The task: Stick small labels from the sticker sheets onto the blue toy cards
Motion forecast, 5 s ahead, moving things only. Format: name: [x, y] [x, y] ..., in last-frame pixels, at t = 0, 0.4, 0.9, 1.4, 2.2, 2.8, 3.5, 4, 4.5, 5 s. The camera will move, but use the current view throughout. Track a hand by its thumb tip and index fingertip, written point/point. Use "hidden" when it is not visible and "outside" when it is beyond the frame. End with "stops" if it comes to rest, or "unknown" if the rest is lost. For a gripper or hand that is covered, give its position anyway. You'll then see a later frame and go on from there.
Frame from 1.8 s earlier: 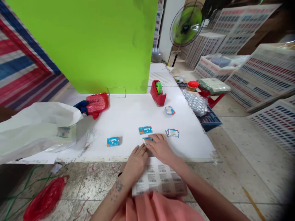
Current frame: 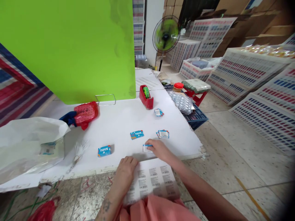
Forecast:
white sticker sheet: [151, 181] [143, 172] [139, 170] [141, 168] [141, 175] [138, 176] [139, 178] stops
blue toy card: [148, 148] [162, 134] stops
left hand: [134, 165]/[138, 167] [126, 158]/[128, 163] [125, 159]/[131, 151] [136, 162]/[136, 152] [132, 165]/[136, 167] [130, 161]/[133, 166] [133, 161]/[134, 166] stops
right hand: [149, 147]/[146, 146] [156, 141]/[152, 132] [151, 156]/[150, 140] [150, 159]/[149, 142] [148, 156]/[143, 155] [146, 150]/[142, 150] [140, 139]/[131, 135] [140, 140]/[132, 138] [139, 142]/[135, 127] [142, 140]/[133, 137]

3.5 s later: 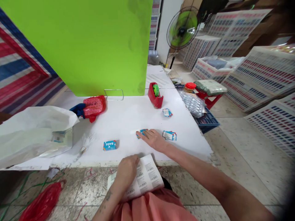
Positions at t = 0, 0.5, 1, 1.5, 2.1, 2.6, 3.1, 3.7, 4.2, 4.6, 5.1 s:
white sticker sheet: [142, 177] [142, 178] [142, 178] [142, 178] [144, 184] [148, 186] [148, 184] [147, 182] [148, 184] [147, 185] [148, 176]
blue toy card: [143, 132] [144, 134] [142, 136] [140, 136] [148, 150] [148, 149] [148, 149] [147, 149] [147, 149] [150, 149] [167, 130]
small white label: hidden hidden hidden hidden [151, 143] [149, 150] [148, 151] [147, 151] [147, 150] [150, 150] hidden
left hand: [137, 159]/[138, 164] [137, 159]/[138, 164] [137, 160]/[138, 164] [138, 160]/[138, 164] [140, 172]/[142, 175] [149, 172]/[150, 170] [148, 171]/[150, 169] [149, 167]/[149, 166] [148, 169]/[149, 168] [149, 170]/[149, 169] [143, 161]/[145, 161]
right hand: [146, 137]/[137, 133] [145, 139]/[137, 136] [144, 141]/[142, 125] [148, 139]/[139, 134] [151, 154]/[147, 143] [151, 147]/[152, 149] [150, 148]/[151, 150] [150, 148]/[150, 150] [147, 149]/[149, 146] [151, 146]/[150, 146] [152, 154]/[147, 152]

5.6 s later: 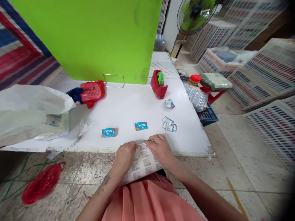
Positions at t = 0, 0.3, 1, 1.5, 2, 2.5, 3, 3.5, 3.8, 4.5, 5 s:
white sticker sheet: [142, 163] [140, 162] [145, 157] [145, 156] [145, 158] [149, 166] [146, 162] [142, 162] [140, 162] [149, 164] [149, 162]
blue toy card: [142, 126] [142, 126] [142, 126] [142, 126] [145, 125] [157, 133] [162, 135] stops
small white label: hidden [142, 145] [142, 126] [142, 127] [145, 126] [157, 133] hidden hidden hidden hidden hidden
small white label: hidden hidden hidden hidden hidden hidden hidden hidden [139, 144] [141, 128] [140, 129]
left hand: [135, 145]/[135, 150] [134, 144]/[135, 149] [140, 143]/[141, 144] [139, 141]/[141, 141] [139, 144]/[140, 144] [145, 152]/[145, 153] [140, 147]/[140, 145] [135, 145]/[137, 149] [134, 143]/[135, 150] [141, 146]/[142, 146] [141, 145]/[142, 144]
right hand: [148, 146]/[144, 143] [148, 148]/[143, 147] [145, 123]/[145, 124] [145, 124]/[144, 125] [145, 126]/[146, 124] [158, 130]/[156, 130] [149, 146]/[144, 143] [146, 148]/[139, 145] [146, 152]/[139, 148] [143, 125]/[141, 125] [141, 126]/[140, 127]

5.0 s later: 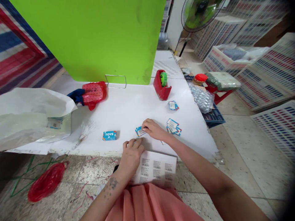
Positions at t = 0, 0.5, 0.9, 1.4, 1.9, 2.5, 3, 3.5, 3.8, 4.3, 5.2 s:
white sticker sheet: [151, 168] [149, 165] [151, 172] [153, 174] [153, 171] [149, 171] [148, 170] [155, 175] [158, 178] [157, 177] [159, 179]
blue toy card: [141, 131] [141, 130] [147, 131] [162, 132] [166, 139] [166, 142] [166, 142] [166, 142] [166, 142] [166, 142] hidden
small white label: hidden hidden hidden hidden hidden hidden [141, 154] [148, 134] [147, 135] [147, 136] hidden
left hand: [143, 150]/[144, 149] [141, 146]/[142, 146] [140, 154]/[141, 153] [142, 155]/[143, 157] [143, 154]/[143, 156] [140, 155]/[140, 156] [146, 161]/[145, 152] [143, 152]/[144, 155] [146, 154]/[148, 154] [145, 153]/[147, 152] [144, 156]/[148, 152]
right hand: [143, 129]/[142, 130] [143, 129]/[142, 131] [144, 133]/[146, 131] [161, 132]/[160, 123] [162, 140]/[160, 136] [148, 151]/[144, 150] [148, 156]/[144, 155] [152, 130]/[151, 132] [149, 131]/[148, 133] [148, 132]/[148, 134] [148, 133]/[151, 134]

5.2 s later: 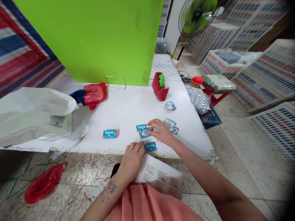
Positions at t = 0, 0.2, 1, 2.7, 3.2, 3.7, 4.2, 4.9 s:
white sticker sheet: [157, 174] [158, 179] [150, 167] [145, 167] [143, 169] [143, 167] [142, 172] [143, 171]
blue toy card: [147, 132] [151, 129] [165, 137] stops
blue toy card: [151, 147] [150, 147] [145, 141] stops
small white label: hidden hidden hidden hidden hidden [149, 157] [145, 142] [145, 142]
left hand: [142, 153]/[146, 149] [146, 157]/[149, 156] [141, 150]/[143, 153] [136, 173]/[139, 168] [138, 161]/[140, 162] [137, 156]/[138, 160] [143, 161]/[145, 162] [143, 159]/[145, 159]
right hand: [146, 132]/[149, 132] [150, 130]/[152, 130] [154, 151]/[149, 146] [154, 166]/[152, 161] [153, 159]/[150, 157] [155, 158]/[149, 158] [149, 138]/[148, 139] [148, 138]/[147, 140]

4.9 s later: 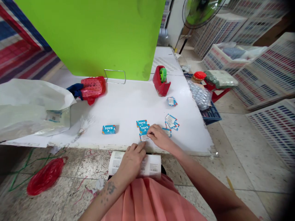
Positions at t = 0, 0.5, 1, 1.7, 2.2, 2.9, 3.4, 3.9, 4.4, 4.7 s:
white sticker sheet: [143, 166] [143, 165] [143, 165] [145, 157] [141, 159] [142, 155] [147, 159] [147, 156] [146, 155] [149, 162]
blue toy card: [145, 138] [145, 138] [161, 131] [166, 132] [166, 132] [166, 132] hidden hidden hidden hidden
small white label: hidden hidden hidden hidden [144, 148] [143, 143] [145, 129] [145, 129] [144, 130] hidden
left hand: [143, 155]/[145, 155] [143, 154]/[145, 154] [143, 155]/[144, 158] [140, 150]/[140, 146] [135, 147]/[136, 151] [133, 144]/[135, 150] [143, 149]/[145, 149] [143, 146]/[145, 145] [142, 144]/[144, 144] [143, 153]/[146, 152]
right hand: [149, 134]/[148, 136] [148, 137]/[148, 136] [161, 131]/[161, 126] [151, 147]/[146, 143] [148, 148]/[143, 146] [148, 137]/[146, 140] [148, 127]/[147, 128] [148, 126]/[147, 128] [147, 128]/[147, 128] [146, 131]/[148, 131]

